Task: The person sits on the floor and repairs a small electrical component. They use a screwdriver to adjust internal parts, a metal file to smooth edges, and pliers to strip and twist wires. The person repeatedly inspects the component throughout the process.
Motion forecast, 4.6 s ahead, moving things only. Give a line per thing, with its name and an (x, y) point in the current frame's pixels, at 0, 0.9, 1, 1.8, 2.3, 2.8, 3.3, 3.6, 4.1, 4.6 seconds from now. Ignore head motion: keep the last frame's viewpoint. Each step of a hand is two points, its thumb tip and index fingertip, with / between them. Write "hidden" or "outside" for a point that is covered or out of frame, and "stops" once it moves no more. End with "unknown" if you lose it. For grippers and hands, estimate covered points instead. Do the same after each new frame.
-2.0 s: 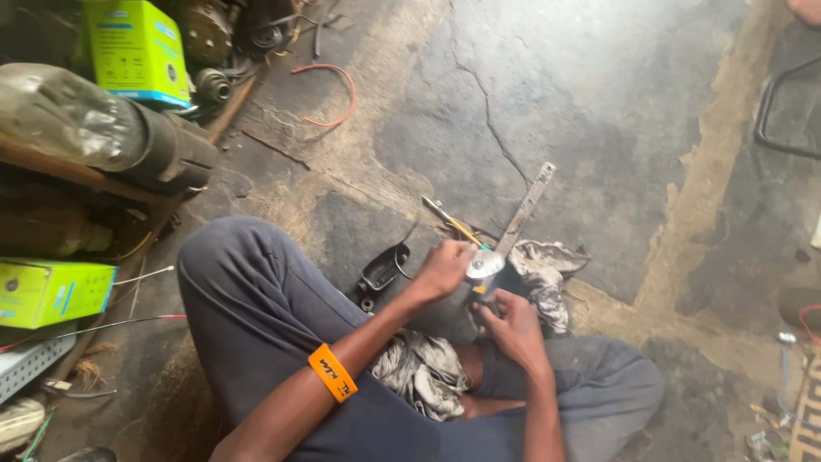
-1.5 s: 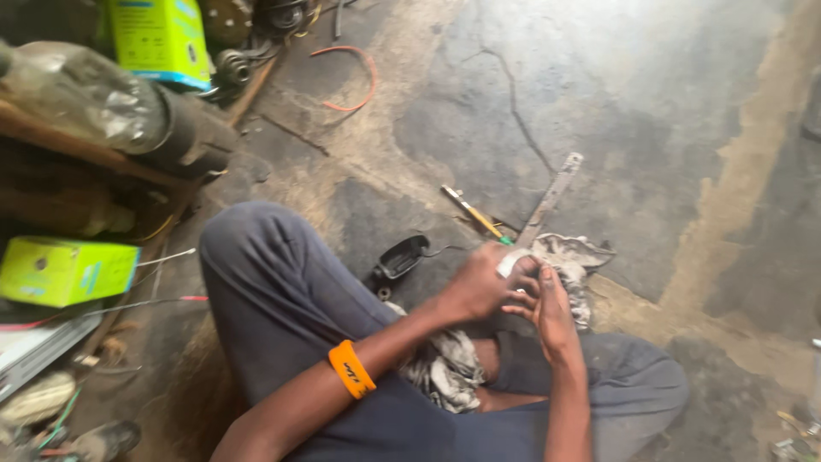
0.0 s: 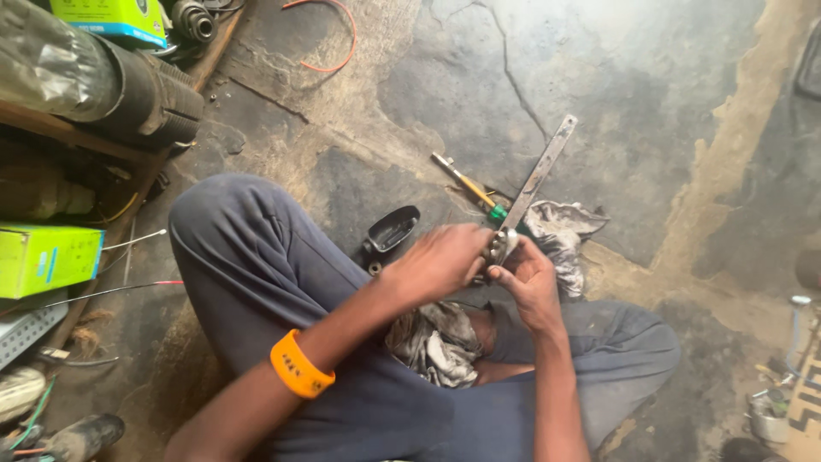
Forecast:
small chrome lamp reflector with wires: (502, 249) (498, 248) (497, 248) (523, 242) (526, 239) (499, 243) (501, 238) (504, 239) (513, 232) (513, 231)
left hand: (482, 256)/(486, 241) (472, 253)/(470, 245) (474, 256)/(470, 250) (454, 231)/(454, 230) (440, 212)/(445, 183) (474, 237)/(486, 224) (476, 240)/(477, 240) (480, 240)/(485, 245) (478, 234)/(482, 235) (485, 236)/(481, 222)
right hand: (488, 270)/(496, 236) (501, 260)/(491, 237) (502, 256)/(490, 238) (530, 242)/(516, 236) (512, 255)/(523, 227) (491, 269)/(510, 226) (524, 247)/(513, 225) (536, 239)/(515, 225) (542, 235)/(520, 224) (544, 236)/(521, 223)

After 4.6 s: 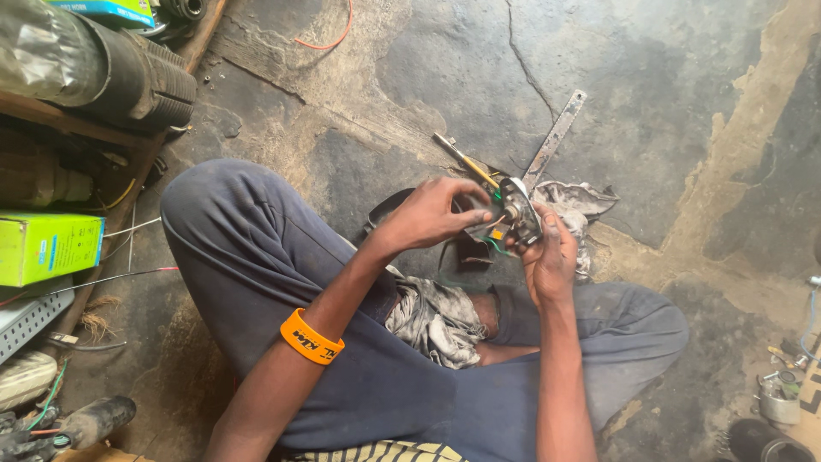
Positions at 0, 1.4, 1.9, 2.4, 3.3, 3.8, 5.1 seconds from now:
small chrome lamp reflector with wires: (518, 212) (492, 203) (472, 195) (477, 194) (479, 213) (475, 205) (490, 224)
green-handled screwdriver with yellow shaft: (484, 176) (484, 176) (566, 177) (549, 302) (550, 310) (554, 314) (517, 233)
left hand: (489, 217)/(485, 203) (496, 236)/(512, 188) (490, 222)/(497, 187) (486, 222)/(506, 169) (495, 240)/(521, 193) (493, 224)/(515, 193) (483, 229)/(505, 223)
right hand: (551, 216)/(527, 203) (505, 200)/(508, 169) (535, 182)/(537, 168) (561, 347)/(566, 309) (569, 349)/(568, 318) (571, 353)/(568, 323) (489, 249)/(486, 256)

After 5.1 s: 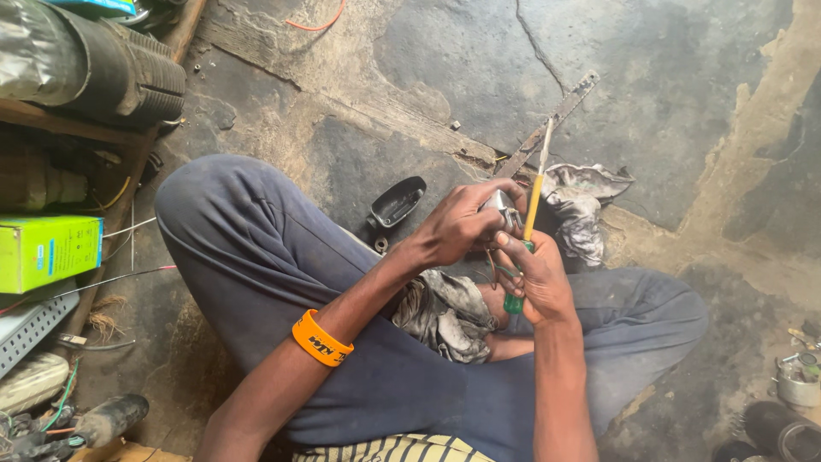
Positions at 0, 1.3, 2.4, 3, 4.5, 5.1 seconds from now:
small chrome lamp reflector with wires: (500, 210) (497, 212) (496, 223) (469, 252) (480, 297) (473, 286)
green-handled screwdriver with yellow shaft: (531, 221) (543, 304) (528, 323) (504, 350) (523, 389) (521, 366)
left hand: (494, 216)/(516, 209) (504, 180)/(524, 206) (509, 201)/(506, 223) (487, 246)/(481, 254) (486, 276)/(488, 289) (475, 269)/(477, 275)
right hand: (500, 236)/(496, 243) (552, 349)/(559, 312) (555, 360)/(530, 331) (529, 377)/(508, 353) (543, 418)/(533, 402) (530, 392)/(521, 365)

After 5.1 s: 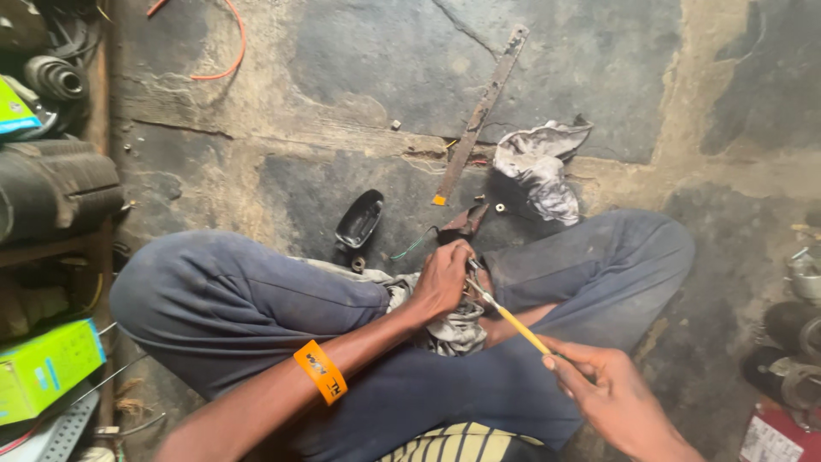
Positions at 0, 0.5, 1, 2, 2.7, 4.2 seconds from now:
small chrome lamp reflector with wires: (466, 269) (463, 275) (464, 267) (495, 292) (495, 297) (410, 231)
green-handled screwdriver with yellow shaft: (530, 338) (528, 331) (550, 312) (533, 312) (502, 244) (418, 154)
left hand: (462, 253)/(467, 258) (460, 245)/(465, 254) (463, 231)/(475, 250) (484, 255)/(513, 270) (487, 281)/(513, 292) (402, 164)/(450, 197)
right hand: (542, 363)/(529, 337) (546, 364)/(539, 332) (572, 339)/(563, 302) (650, 301)/(620, 287) (694, 303)/(675, 321) (531, 183)/(555, 149)

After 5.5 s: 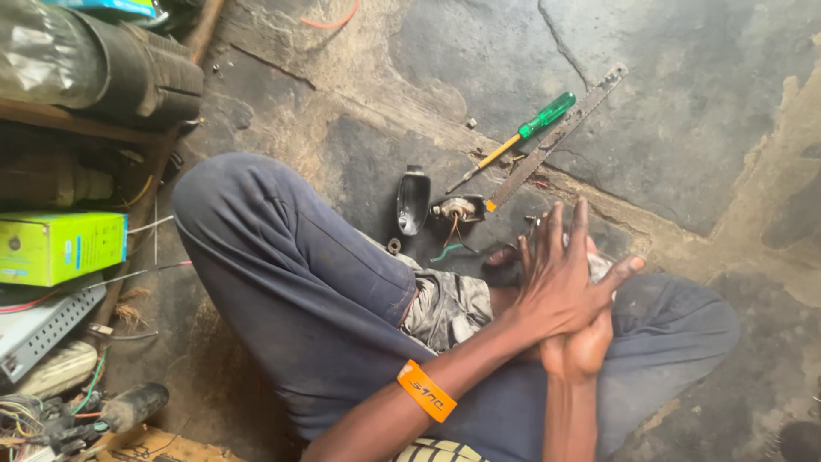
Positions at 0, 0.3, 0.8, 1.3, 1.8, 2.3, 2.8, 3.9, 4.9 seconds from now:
small chrome lamp reflector with wires: (459, 209) (459, 209) (484, 233) (532, 247) (528, 244) (522, 230) (517, 212) (512, 205) (521, 205)
small stained white rag: (580, 267) (562, 346) (591, 201) (596, 195) stops
left hand: (637, 267)/(577, 198) (622, 251)/(581, 173) (472, 237)/(487, 208) (517, 273)/(529, 238) (521, 269)/(546, 240) (528, 266)/(533, 228) (534, 258)/(526, 203) (515, 219)/(512, 175) (520, 225)/(524, 188)
right hand: (609, 286)/(586, 244) (586, 321)/(577, 299) (623, 203)/(633, 192) (639, 204)/(629, 201) (618, 205)/(608, 206) (613, 207)/(606, 204) (603, 208)/(596, 207) (586, 211)/(579, 209) (577, 210)/(566, 207)

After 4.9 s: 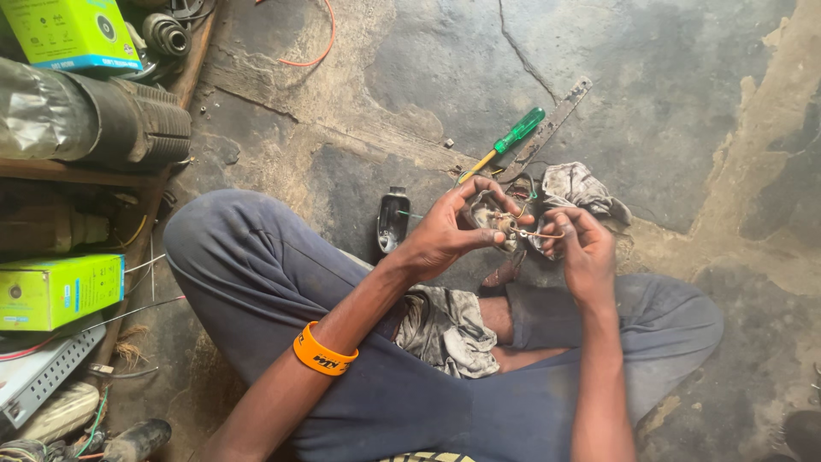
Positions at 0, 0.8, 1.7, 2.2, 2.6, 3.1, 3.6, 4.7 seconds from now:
small chrome lamp reflector with wires: (493, 219) (507, 212) (511, 254) (501, 241) (459, 204) (398, 154) (433, 166) (450, 203)
green-handled screwdriver with yellow shaft: (489, 157) (489, 157) (489, 157) (489, 157) (489, 157) (487, 167) (516, 238) (503, 261)
left hand: (501, 237)/(503, 200) (507, 240)/(519, 188) (502, 219)/(527, 263) (491, 222)/(514, 225) (447, 175)/(480, 188) (370, 131)/(410, 128) (430, 159)/(434, 140) (423, 186)/(435, 172)
right hand: (559, 217)/(548, 215) (535, 231)/(521, 208) (530, 265)/(523, 231) (538, 240)/(537, 212) (550, 172)/(554, 156) (511, 167)/(507, 148) (523, 248)/(510, 239) (496, 279)/(500, 256)

